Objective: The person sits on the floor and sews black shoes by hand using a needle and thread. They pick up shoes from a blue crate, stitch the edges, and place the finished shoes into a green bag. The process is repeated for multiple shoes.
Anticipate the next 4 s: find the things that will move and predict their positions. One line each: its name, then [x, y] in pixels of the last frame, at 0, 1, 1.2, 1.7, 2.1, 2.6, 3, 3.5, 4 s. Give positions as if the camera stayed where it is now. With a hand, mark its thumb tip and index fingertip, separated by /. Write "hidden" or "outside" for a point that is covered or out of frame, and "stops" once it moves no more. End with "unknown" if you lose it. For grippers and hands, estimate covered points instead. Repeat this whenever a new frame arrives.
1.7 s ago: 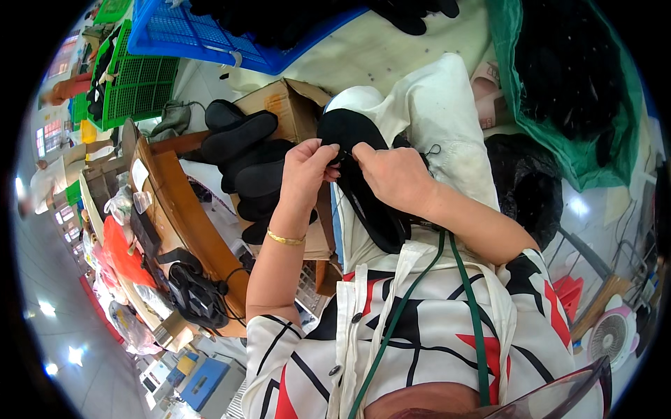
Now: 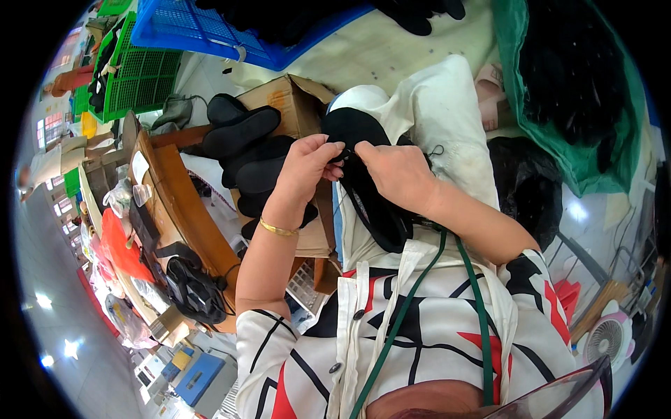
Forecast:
black cloth shoe: [369, 191] [367, 184] [371, 182] [373, 185] [376, 181] [373, 189] [375, 177] stops
needle with black thread: [350, 153] hidden hidden hidden hidden hidden [514, 74] [502, 102] [383, 109]
left hand: [340, 143]/[339, 151] [341, 137]/[342, 144] [349, 138]/[349, 147] [357, 127]/[361, 143] [349, 118]/[359, 140] [354, 129]/[354, 141] [340, 125]/[341, 143] [338, 131]/[333, 134] [352, 163]/[344, 135]
right hand: [373, 163]/[369, 155] [363, 142]/[367, 134] [368, 142]/[373, 135] [361, 135]/[364, 131] [355, 133]/[361, 129] [341, 104]/[345, 112] [575, 54]/[580, 73] [524, 93]/[521, 77] [390, 107]/[385, 97]

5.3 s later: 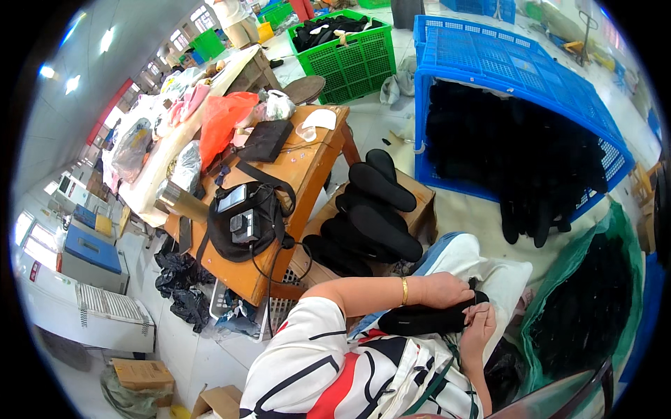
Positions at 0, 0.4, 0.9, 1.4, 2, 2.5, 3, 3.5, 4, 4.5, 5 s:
black cloth shoe: [432, 317] [439, 319] [442, 317] [441, 317] [441, 317] [442, 316] [441, 315] [443, 316] [445, 317] [449, 315] [446, 324]
needle with black thread: hidden hidden [493, 303] [518, 354] [472, 300] [473, 310] [468, 300] [466, 304] [467, 304] [538, 358] [537, 372]
left hand: [459, 301]/[465, 294] [459, 304]/[471, 299] [482, 301]/[470, 303] [460, 303]/[454, 302] [464, 297]/[461, 296] [462, 300]/[460, 302] [464, 301]/[462, 303] [466, 301]/[462, 305] [462, 300]/[458, 304] [457, 295]/[454, 299] [468, 309]/[456, 308]
right hand: [485, 304]/[476, 315] [473, 312]/[469, 323] [494, 307]/[494, 307] [518, 354]/[522, 348] [474, 307]/[477, 308] [479, 312]/[478, 312] [471, 308]/[473, 306] [469, 309]/[472, 309] [471, 308]/[472, 305] [559, 358]/[555, 359] outside/[535, 415]

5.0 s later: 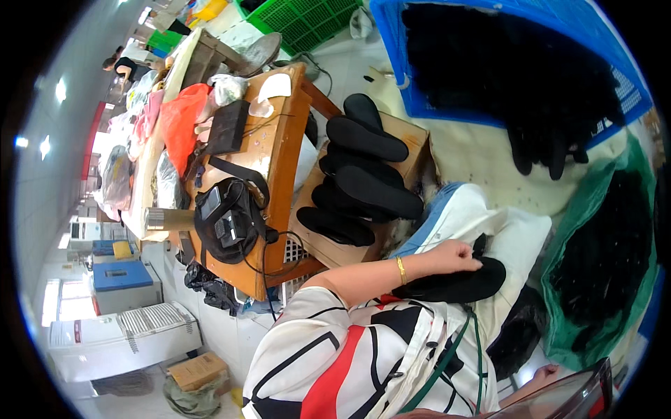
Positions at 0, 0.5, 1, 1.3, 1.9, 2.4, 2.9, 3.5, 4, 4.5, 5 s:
black cloth shoe: [453, 286] [451, 281] [450, 276] [456, 277] [454, 280] [446, 279] [455, 277] [460, 275] [464, 278] [450, 274] [452, 274]
needle with black thread: [553, 330] [554, 335] [554, 339] [497, 281] [483, 267] [479, 259] [586, 339] [607, 351] hidden [502, 271] [517, 254]
left hand: [476, 269]/[462, 267] [478, 265]/[472, 259] [475, 253]/[476, 244] [479, 251]/[478, 243] [472, 258]/[468, 263] [470, 257]/[470, 260] [470, 264]/[467, 264] [475, 261]/[471, 257] [474, 261]/[474, 261] [475, 250]/[473, 250] [477, 248]/[475, 250]
right hand: [547, 367]/[556, 360] [557, 361]/[565, 356] [557, 344]/[563, 340] [492, 288]/[498, 283] [482, 279]/[484, 275] [481, 264]/[482, 260] [602, 347]/[599, 348] [610, 358]/[609, 356] unknown

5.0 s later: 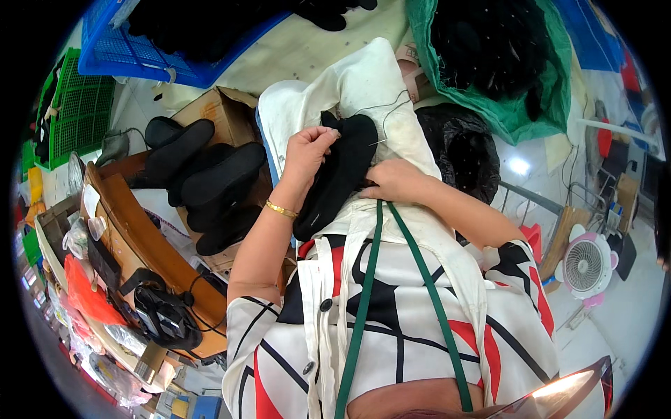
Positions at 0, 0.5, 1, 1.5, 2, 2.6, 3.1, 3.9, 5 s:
black cloth shoe: [338, 176] [335, 179] [332, 180] [339, 180] [333, 148] [320, 151] hidden hidden hidden
needle with black thread: [381, 138] [381, 138] [381, 138] [381, 138] [381, 138] [381, 138] [381, 138] [360, 97] hidden
small thread snips on green strap: [367, 189] [356, 141] [351, 139] [362, 180] stops
left hand: [335, 132]/[337, 135] [336, 133]/[336, 135] [336, 133]/[336, 135] [346, 158]/[343, 153] [341, 175]/[342, 162] [342, 157]/[336, 159] [245, 106]/[251, 117] [117, 219]/[112, 225] [333, 54]/[358, 39]
right hand: [368, 195]/[379, 186] [361, 152]/[373, 143] [354, 146]/[365, 139] [378, 155]/[382, 147] [388, 115]/[386, 117] [366, 125]/[369, 137] [492, 55]/[468, 52] [386, 108]/[368, 95] [351, 20]/[353, 3]

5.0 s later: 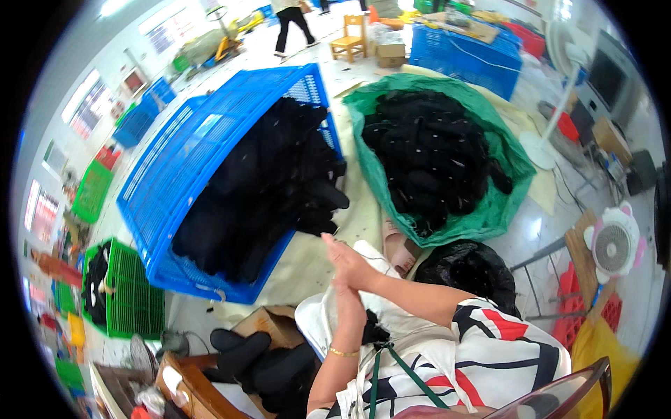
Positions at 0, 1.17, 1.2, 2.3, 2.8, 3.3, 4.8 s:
small black bow with bead: hidden hidden hidden [341, 311] [341, 313] [347, 326] [338, 327]
left hand: [325, 280]/[337, 258] [358, 296]/[365, 309] [355, 296]/[361, 308] [312, 315]/[302, 304] [342, 315]/[342, 313] [346, 324]/[350, 323] [333, 327]/[342, 326]
right hand: [326, 253]/[323, 236] [380, 251]/[379, 258] [387, 241]/[387, 249] [373, 263]/[372, 247] [360, 310]/[348, 295] [351, 317]/[350, 318] [352, 312]/[357, 312]

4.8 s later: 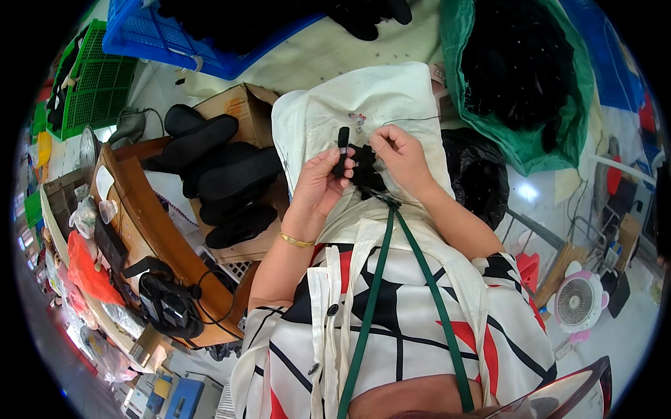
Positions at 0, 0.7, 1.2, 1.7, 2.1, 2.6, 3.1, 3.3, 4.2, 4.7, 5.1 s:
needle with black thread: hidden [427, 131] [427, 131] [427, 131] [427, 131] [371, 184] [369, 191] [369, 193] [372, 199] [376, 203] [377, 205]
small thread snips on green strap: [382, 196] [365, 148] [369, 153] [381, 188] [381, 188] hidden hidden hidden hidden hidden hidden
small black bow with bead: [342, 152] [339, 151] [346, 155] [356, 165] [358, 172] [365, 191] [369, 198] [369, 202] [374, 212] [378, 214] [379, 217]
left hand: [334, 148]/[346, 152] [333, 150]/[345, 154] [338, 153]/[350, 157] [357, 171]/[357, 158] [359, 175]/[361, 171] [355, 193]/[360, 181] [356, 200]/[363, 189] [358, 203]/[363, 191] [362, 213]/[367, 202] [370, 215]/[371, 205] [371, 218]/[373, 207]
right hand: [372, 142]/[375, 145] [375, 157]/[374, 152] [370, 163]/[371, 154] [373, 166]/[372, 156] [373, 164]/[372, 162] [387, 183]/[381, 180] [391, 191]/[379, 191] [387, 194]/[375, 194] [385, 204]/[377, 204] [386, 206]/[380, 207] [386, 209]/[381, 211]

